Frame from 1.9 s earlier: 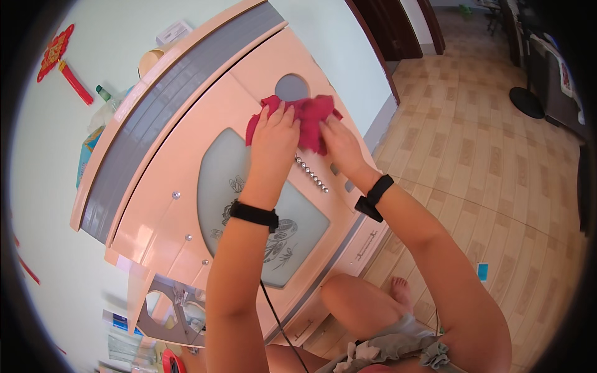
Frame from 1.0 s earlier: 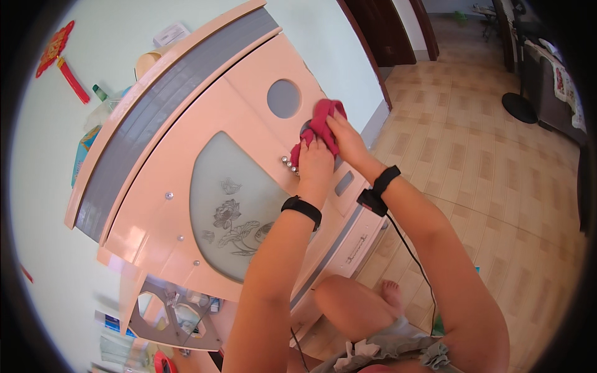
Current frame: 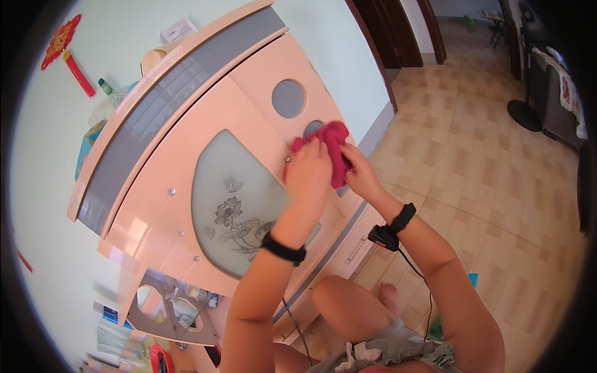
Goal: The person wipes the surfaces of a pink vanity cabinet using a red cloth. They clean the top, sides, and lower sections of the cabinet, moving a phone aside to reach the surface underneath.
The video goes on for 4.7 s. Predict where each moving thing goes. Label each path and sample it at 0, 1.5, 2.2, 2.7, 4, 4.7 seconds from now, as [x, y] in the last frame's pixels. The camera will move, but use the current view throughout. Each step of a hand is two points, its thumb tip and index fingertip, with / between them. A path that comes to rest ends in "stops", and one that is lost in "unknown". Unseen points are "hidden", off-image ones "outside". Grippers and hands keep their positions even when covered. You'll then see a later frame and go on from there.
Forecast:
red cloth: [328, 149] [318, 137] [298, 106] [304, 118] [327, 173] [336, 155]
left hand: [321, 158]/[319, 144] [311, 159]/[318, 145] [299, 145]/[299, 121] [309, 159]/[307, 136] [317, 166]/[322, 157] [312, 166]/[318, 160]
right hand: [345, 167]/[334, 146] [338, 138]/[333, 131] [317, 105]/[311, 92] [322, 104]/[308, 92] [344, 183]/[341, 173] [367, 155]/[360, 139]

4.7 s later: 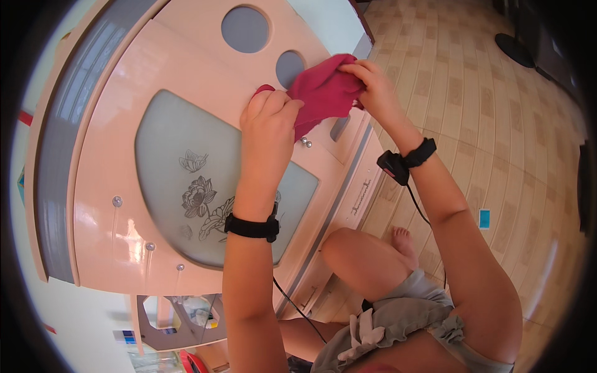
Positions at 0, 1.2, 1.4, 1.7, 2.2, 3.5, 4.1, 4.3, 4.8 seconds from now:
red cloth: [319, 94] [284, 115] [311, 108] [302, 148] [322, 176] [320, 206] [188, 168] [273, 198] [201, 159]
left hand: [291, 114]/[297, 104] [254, 111]/[263, 89] [277, 102]/[292, 80] [270, 158]/[274, 142] [312, 185]/[314, 165] [312, 229]/[309, 211] [196, 230]/[178, 211] [259, 235]/[254, 222] [210, 202]/[188, 180]
right hand: [356, 89]/[345, 72] [315, 137]/[310, 123] [346, 124]/[342, 108] [356, 145]/[353, 130] [342, 179]/[338, 172] [336, 193]/[326, 188] [232, 114]/[203, 100] [309, 170]/[289, 162] [220, 107]/[190, 96]

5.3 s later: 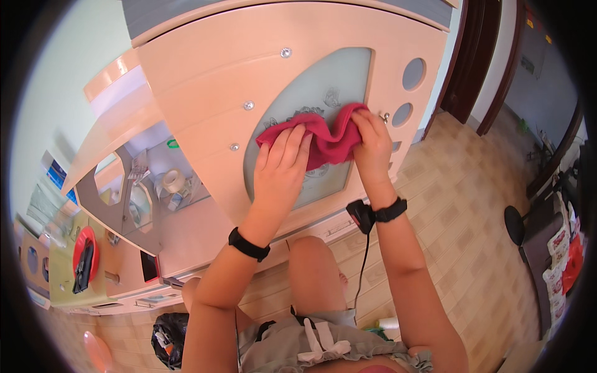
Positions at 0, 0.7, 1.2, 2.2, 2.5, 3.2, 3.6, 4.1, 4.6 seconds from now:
red cloth: [319, 136] [318, 157] [276, 166] [239, 165] [275, 117] [237, 95] [315, 69] [311, 136] [305, 208]
left hand: [300, 163]/[306, 138] [297, 174]/[304, 152] [270, 212]/[264, 193] [211, 186]/[211, 167] [228, 174]/[233, 144] [229, 169]/[222, 142] [240, 110]/[261, 72] [253, 156]/[272, 131] [278, 226]/[285, 214]
right hand: [361, 139]/[354, 119] [352, 161]/[343, 146] [275, 188]/[256, 170] [252, 177]/[232, 164] [320, 95]/[310, 61] [246, 90]/[209, 57] [352, 67]/[363, 29] [349, 138]/[356, 121] [325, 210]/[329, 203]

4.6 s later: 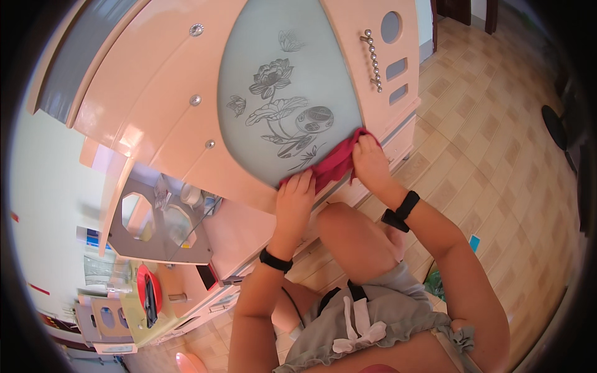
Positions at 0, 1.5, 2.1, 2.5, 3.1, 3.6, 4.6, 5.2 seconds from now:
red cloth: [331, 163] [229, 115] [274, 211] [227, 174] [231, 125] [212, 87] [207, 214] [244, 223]
left hand: [308, 192]/[312, 178] [167, 183]/[149, 156] [242, 212]/[233, 198] [200, 207]/[188, 187] [257, 168]/[218, 135] [221, 170]/[193, 143] [237, 222]/[230, 213] [252, 239]/[240, 228]
right hand: [355, 157]/[356, 149] [241, 105]/[227, 78] [303, 213]/[288, 196] [240, 206]/[210, 175] [260, 121]/[240, 104] [254, 6]/outside [191, 227]/[174, 229] [259, 232]/[248, 217]

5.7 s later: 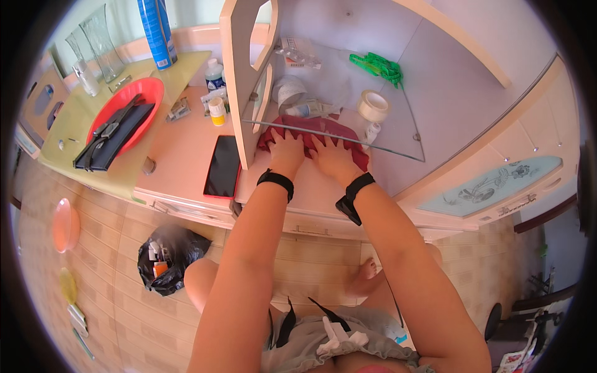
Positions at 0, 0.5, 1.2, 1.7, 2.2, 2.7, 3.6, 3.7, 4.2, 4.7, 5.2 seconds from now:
red cloth: [311, 136] [309, 143] [316, 153] [317, 138] [310, 163] [323, 187] [310, 138] [314, 137] [320, 182] [288, 185] [321, 196]
left hand: [299, 147]/[298, 137] [294, 157]/[293, 146] [309, 169]/[310, 163] [309, 157]/[309, 149] [287, 183]/[282, 178] [303, 196]/[304, 186] [295, 146]/[294, 142] [297, 147]/[295, 142] [297, 198]/[305, 182] [262, 196]/[270, 183] [287, 209]/[296, 196]
right hand: [310, 153]/[313, 136] [310, 160]/[318, 141] [315, 176]/[319, 171] [327, 150]/[327, 136] [316, 181]/[307, 167] [335, 202]/[330, 193] [316, 146]/[316, 137] [318, 147]/[317, 137] [338, 201]/[327, 184] [301, 201]/[298, 189] [323, 221]/[318, 209]

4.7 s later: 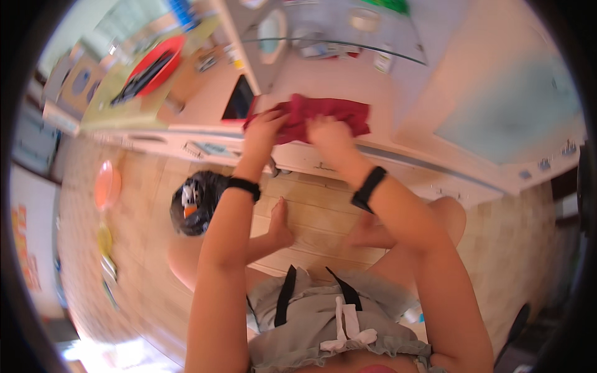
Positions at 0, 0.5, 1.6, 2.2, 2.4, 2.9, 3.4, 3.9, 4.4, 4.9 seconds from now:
red cloth: [306, 117] [339, 128] [313, 118] [385, 163] [339, 154] [308, 152] [384, 170] [325, 158] [303, 162] [287, 146]
left hand: [280, 127]/[288, 115] [304, 139]/[312, 126] [275, 134]/[282, 121] [362, 169]/[369, 159] [318, 159]/[321, 150] [282, 156]/[282, 155] [363, 172]/[359, 170] [297, 156]/[299, 150] [292, 162]/[294, 160] [276, 150]/[274, 143]
right hand: [319, 133]/[317, 122] [341, 153]/[336, 140] [312, 145]/[303, 130] [399, 185]/[388, 172] [367, 173]/[354, 156] [329, 167]/[319, 151] [411, 185]/[403, 170] [348, 166]/[338, 157] [315, 170]/[312, 167] [298, 154]/[287, 144]

